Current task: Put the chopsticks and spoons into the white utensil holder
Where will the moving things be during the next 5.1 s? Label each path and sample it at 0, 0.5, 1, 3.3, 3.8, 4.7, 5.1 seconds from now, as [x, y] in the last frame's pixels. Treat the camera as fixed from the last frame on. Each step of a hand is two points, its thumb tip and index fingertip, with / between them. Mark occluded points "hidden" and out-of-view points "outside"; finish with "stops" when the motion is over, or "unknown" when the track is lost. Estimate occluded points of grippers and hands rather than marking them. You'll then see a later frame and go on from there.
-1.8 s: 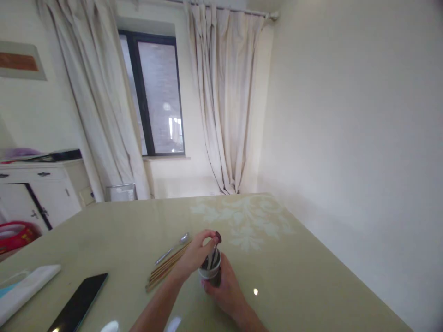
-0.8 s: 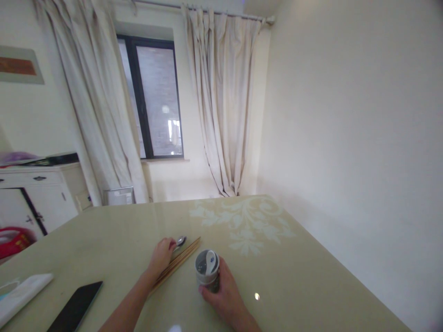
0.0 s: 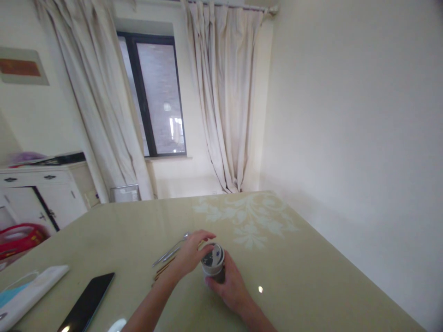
white utensil holder: [213, 263] [213, 264] [212, 262] [220, 254] stops
white ceramic spoon: [216, 254] [207, 239] [176, 243] [168, 247] stops
wooden chopstick: hidden hidden hidden hidden [203, 261] [219, 231] [217, 227]
left hand: [212, 244]/[215, 240] [197, 226]/[197, 227] [177, 235]/[178, 239] [184, 256]/[189, 248] [204, 279]/[209, 264] [183, 260]/[183, 262] [182, 253]/[183, 256]

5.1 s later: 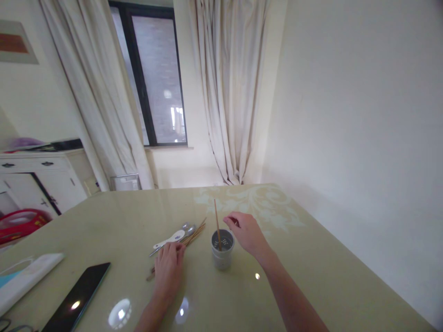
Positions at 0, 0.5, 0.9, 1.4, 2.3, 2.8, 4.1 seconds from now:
wooden chopstick: [190, 238] [233, 215] [233, 222] [228, 225] stops
wooden chopstick: hidden hidden hidden [194, 235] [216, 223] [239, 216] hidden
left hand: [181, 245]/[182, 248] [209, 227]/[210, 233] [188, 245]/[191, 245] [189, 245]/[192, 244] [217, 225]/[216, 227] [182, 246]/[185, 247] [215, 228]/[214, 232]
right hand: [225, 219]/[226, 229] [231, 207]/[228, 208] [232, 211]/[229, 218] [226, 222]/[228, 231] [219, 216]/[219, 229] [247, 199]/[246, 204] [219, 217]/[218, 225]

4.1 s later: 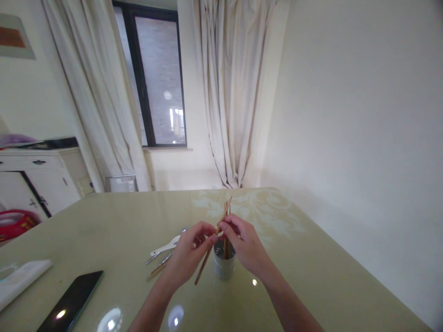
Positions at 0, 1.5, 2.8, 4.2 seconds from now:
white ceramic spoon: [166, 247] [166, 247] [166, 247] [182, 230]
wooden chopstick: hidden [190, 237] [232, 230] [232, 230]
wooden chopstick: hidden [186, 255] [192, 247] hidden
left hand: [216, 234]/[216, 238] [189, 238]/[188, 243] [185, 250]/[188, 252] [178, 230]/[179, 233]
right hand: [221, 222]/[220, 230] [232, 219]/[229, 225] [239, 216]/[236, 223] [235, 220]/[234, 226]

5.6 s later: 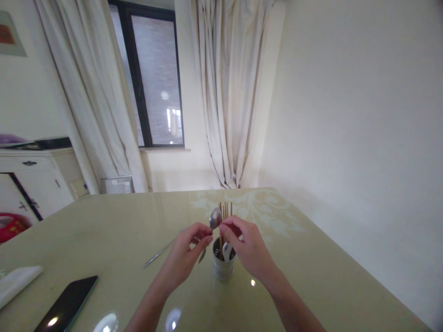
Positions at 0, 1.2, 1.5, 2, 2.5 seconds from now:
metal spoon: [161, 253] [212, 223] [233, 225] [236, 232] [232, 231]
left hand: [211, 235]/[211, 237] [206, 229]/[204, 233] [222, 238]/[225, 241] [222, 246]/[225, 247] [218, 239]/[224, 234]
right hand: [221, 225]/[217, 227] [223, 224]/[219, 218] [239, 212]/[236, 215] [239, 214]/[236, 220] [248, 218]/[246, 224]

